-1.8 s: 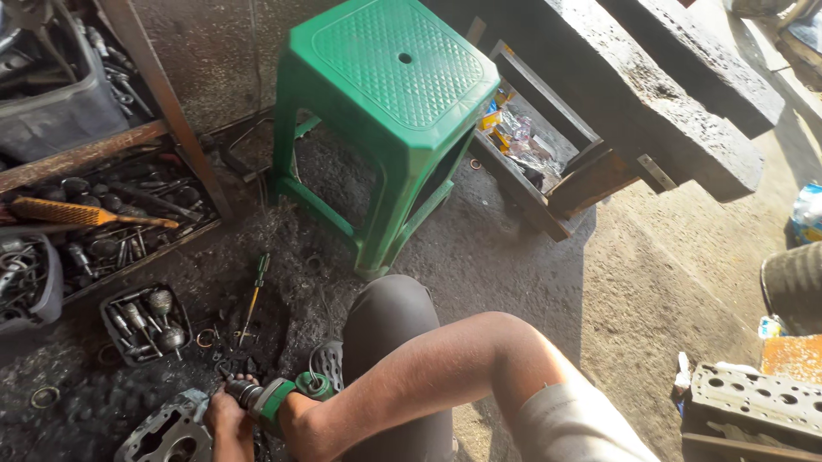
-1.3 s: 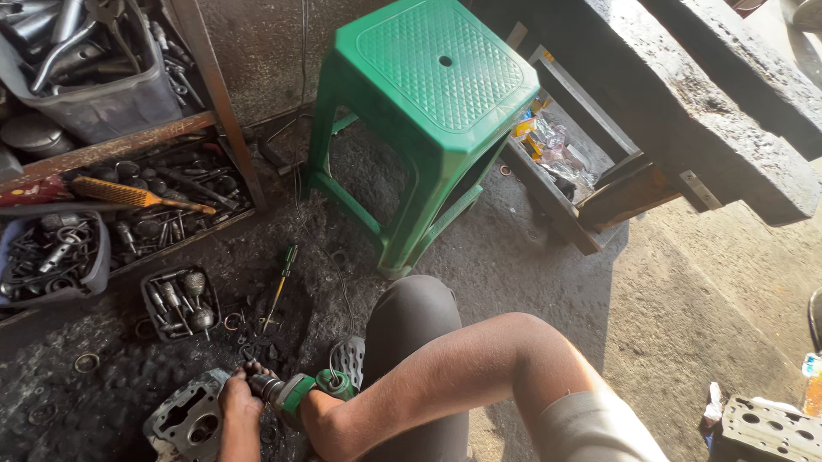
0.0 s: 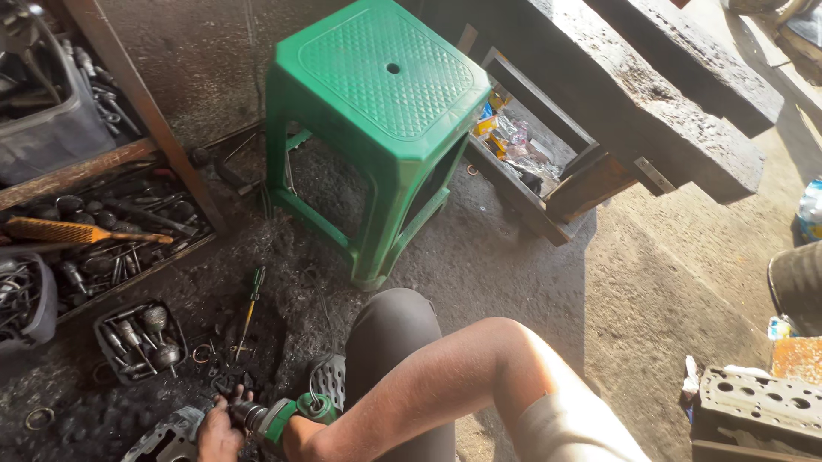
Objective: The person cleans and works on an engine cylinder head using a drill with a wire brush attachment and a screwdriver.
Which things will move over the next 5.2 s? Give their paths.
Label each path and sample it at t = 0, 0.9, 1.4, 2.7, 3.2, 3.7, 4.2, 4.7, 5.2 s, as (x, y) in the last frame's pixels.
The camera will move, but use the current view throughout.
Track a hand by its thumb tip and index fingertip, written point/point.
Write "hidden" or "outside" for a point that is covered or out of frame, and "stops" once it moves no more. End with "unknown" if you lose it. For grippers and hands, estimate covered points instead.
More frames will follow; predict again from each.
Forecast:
green electric drill: (279, 420) (303, 411) (319, 393) (312, 412) (315, 402) (309, 409) stops
left hand: (216, 391)/(223, 389) (263, 379)/(268, 374) (319, 398)/(320, 406) (294, 359)/(296, 361) (298, 354)/(304, 359) (290, 359)/(296, 368) (288, 363)/(296, 374) stops
right hand: (351, 443)/(316, 416) (368, 447)/(321, 423) (372, 439)/(321, 414) stops

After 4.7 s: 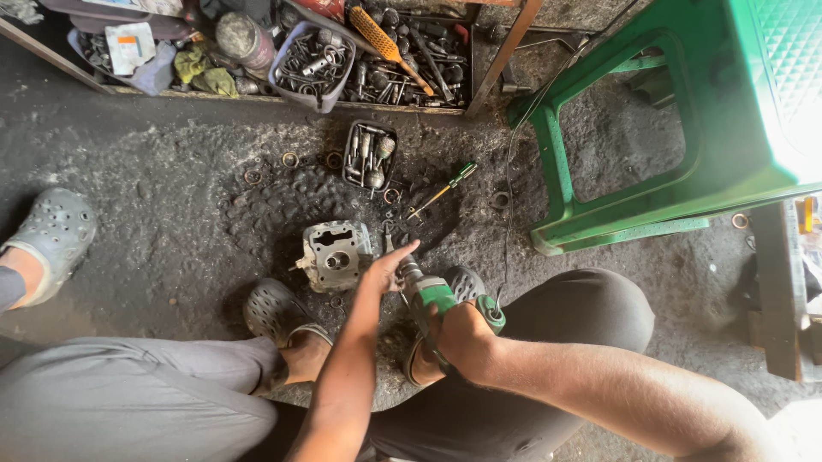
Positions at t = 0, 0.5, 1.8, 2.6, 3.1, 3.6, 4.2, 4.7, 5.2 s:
left hand: (416, 247)/(409, 262) (416, 249)/(411, 260) (417, 256)/(411, 251) (416, 253)/(416, 251) (418, 254)/(417, 254) (417, 249)/(418, 250) (423, 243)/(426, 245) (413, 267)/(419, 245) (408, 253)/(419, 254)
right hand: (477, 358)/(433, 309) (474, 360)/(435, 309) (480, 364)/(438, 309) (482, 359)/(440, 309) (482, 360)/(439, 309) (482, 359)/(441, 304) (488, 371)/(477, 340) (474, 367)/(466, 342) (474, 368)/(465, 345)

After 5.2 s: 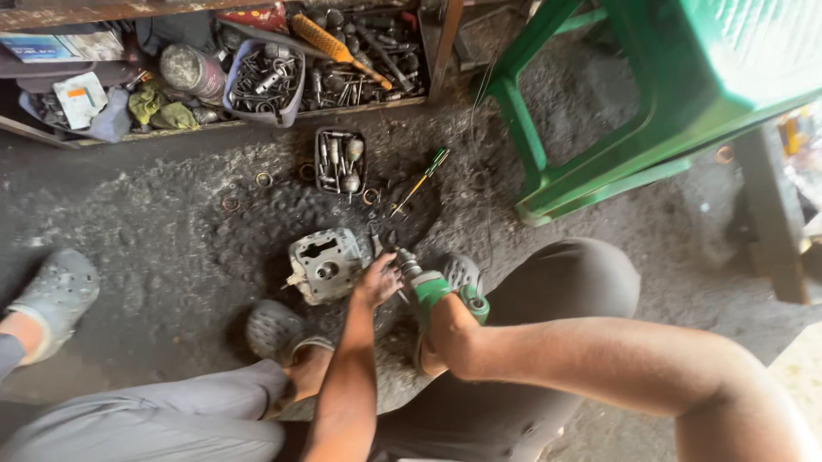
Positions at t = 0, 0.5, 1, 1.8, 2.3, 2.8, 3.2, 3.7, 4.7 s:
left hand: (390, 256)/(402, 254) (399, 264)/(398, 281) (395, 261)/(396, 269) (377, 246)/(385, 244) (394, 246)/(401, 245) (393, 244)/(403, 246) (393, 241)/(400, 244) (409, 243)/(415, 253) (413, 257)/(413, 259)
right hand: (468, 357)/(457, 337) (469, 358)/(457, 339) (476, 355)/(463, 339) (478, 349)/(470, 338) (477, 344)/(465, 333) (482, 347)/(467, 329) (482, 349)/(466, 328) (486, 354)/(468, 331) (481, 346)/(469, 328)

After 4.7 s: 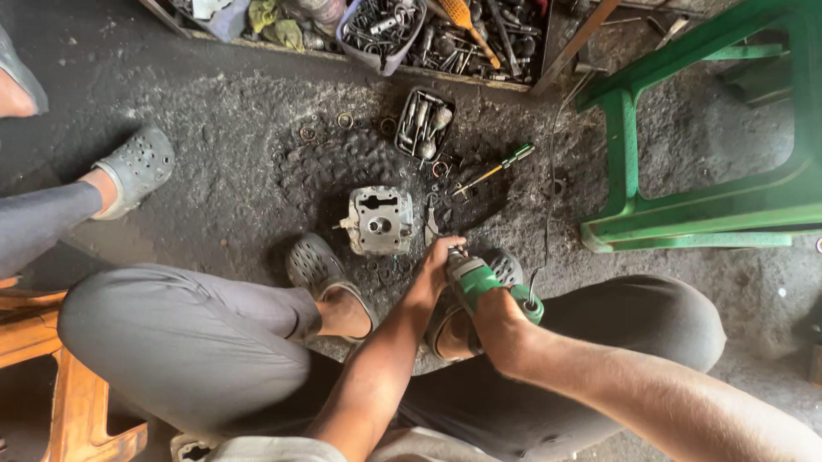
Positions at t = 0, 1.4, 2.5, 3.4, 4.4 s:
green electric drill: (477, 282) (492, 313) (439, 274) (428, 260) (426, 263)
silver engine cylinder head: (380, 219) (407, 210) (407, 202) stops
left hand: (461, 238)/(459, 240) (395, 203)/(389, 211) (424, 217)/(423, 221) stops
right hand: (510, 346)/(502, 325) (535, 330)/(485, 276) (480, 283)/(436, 258) (462, 280)/(431, 245) (459, 290)/(431, 247)

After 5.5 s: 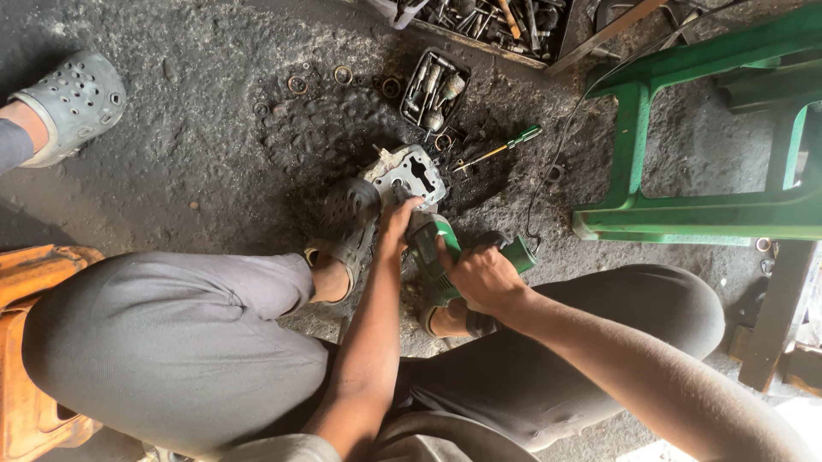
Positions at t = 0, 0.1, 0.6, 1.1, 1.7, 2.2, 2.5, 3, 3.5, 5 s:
green electric drill: (438, 253) (438, 253) (437, 252) (440, 256) (447, 265) (485, 304) (488, 308) (493, 293) (492, 283) (482, 286)
left hand: (419, 200)/(423, 209) (419, 200)/(419, 211) (416, 199)/(417, 211) (417, 199)/(418, 206) (417, 203)/(417, 212) (467, 244)/(462, 255) (464, 255)/(454, 266) (420, 221)/(369, 217) (403, 199)/(371, 204) (390, 150)/(377, 180)
right hand: (472, 280)/(444, 236) (473, 281)/(444, 236) (475, 282)/(443, 235) (475, 282)/(445, 237) (476, 303)/(450, 250) (519, 342)/(477, 283) (523, 346)/(473, 279) (533, 318)/(490, 275) (534, 298)/(488, 266) (470, 329)/(484, 257)

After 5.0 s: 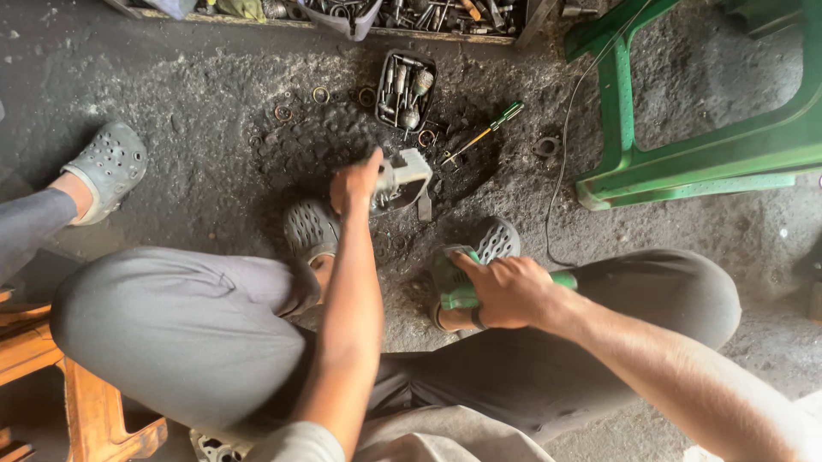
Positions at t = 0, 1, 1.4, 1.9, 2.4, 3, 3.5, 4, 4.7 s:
green electric drill: (460, 280) (436, 261) (438, 259) (404, 264) (430, 249) (407, 257) (410, 265) (425, 260) (425, 271)
silver engine cylinder head: (398, 181) (381, 167) stops
left hand: (377, 157)/(369, 186) (366, 119)/(346, 143) (365, 121)/(350, 146) (367, 121)/(345, 145) (365, 120)/(343, 144) (364, 119)/(345, 145) (363, 120)/(348, 147) (364, 121)/(346, 146) (362, 117)/(343, 152)
right hand: (447, 324)/(463, 250) (453, 322)/(433, 247) (452, 308)/(448, 233) (424, 297)/(407, 238) (457, 286)/(435, 214) (446, 295)/(424, 230) (441, 306)/(419, 241) (449, 299)/(434, 236) (462, 312)/(436, 243)

